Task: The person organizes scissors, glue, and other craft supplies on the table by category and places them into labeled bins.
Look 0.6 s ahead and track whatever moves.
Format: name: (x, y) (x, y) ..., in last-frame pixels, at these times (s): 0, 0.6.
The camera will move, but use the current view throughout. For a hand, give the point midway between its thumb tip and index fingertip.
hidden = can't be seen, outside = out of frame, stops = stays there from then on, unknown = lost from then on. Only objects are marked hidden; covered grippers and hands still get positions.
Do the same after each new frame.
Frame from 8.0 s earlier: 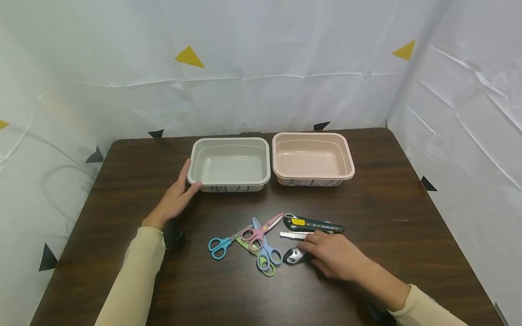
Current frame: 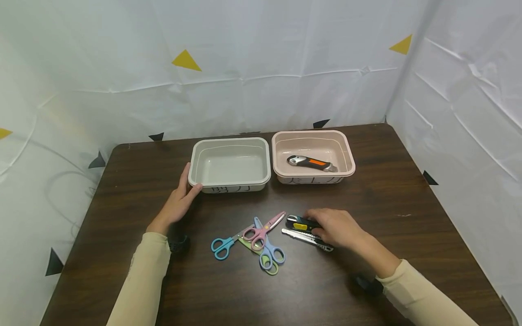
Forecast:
black and yellow utility knife: (315, 227) (314, 213)
right hand: (308, 222) (309, 212)

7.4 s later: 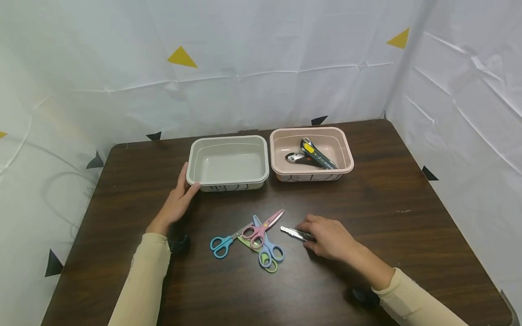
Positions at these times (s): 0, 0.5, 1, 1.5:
slim silver utility knife: (306, 236) (307, 236) (312, 205) (320, 176)
right hand: (300, 234) (301, 233) (307, 202) (315, 172)

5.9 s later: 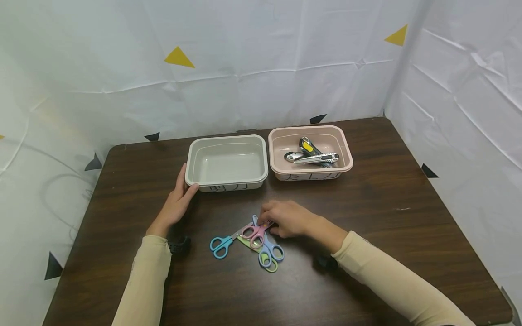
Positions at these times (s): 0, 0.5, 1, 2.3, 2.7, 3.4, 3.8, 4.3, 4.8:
pink scissors: (263, 228) (263, 229) (263, 230) (239, 173) (235, 167) (231, 175) stops
right hand: (267, 224) (267, 223) (267, 225) (247, 170) (242, 167) (235, 175) stops

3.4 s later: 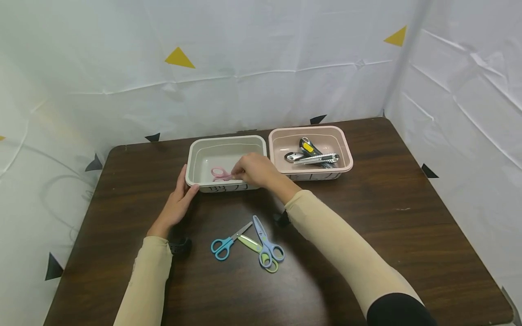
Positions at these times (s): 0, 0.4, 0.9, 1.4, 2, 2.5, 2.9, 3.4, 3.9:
right hand: (236, 175) (240, 175) (239, 175) (238, 174) (236, 167) (243, 183) (256, 210) (260, 231) (262, 239)

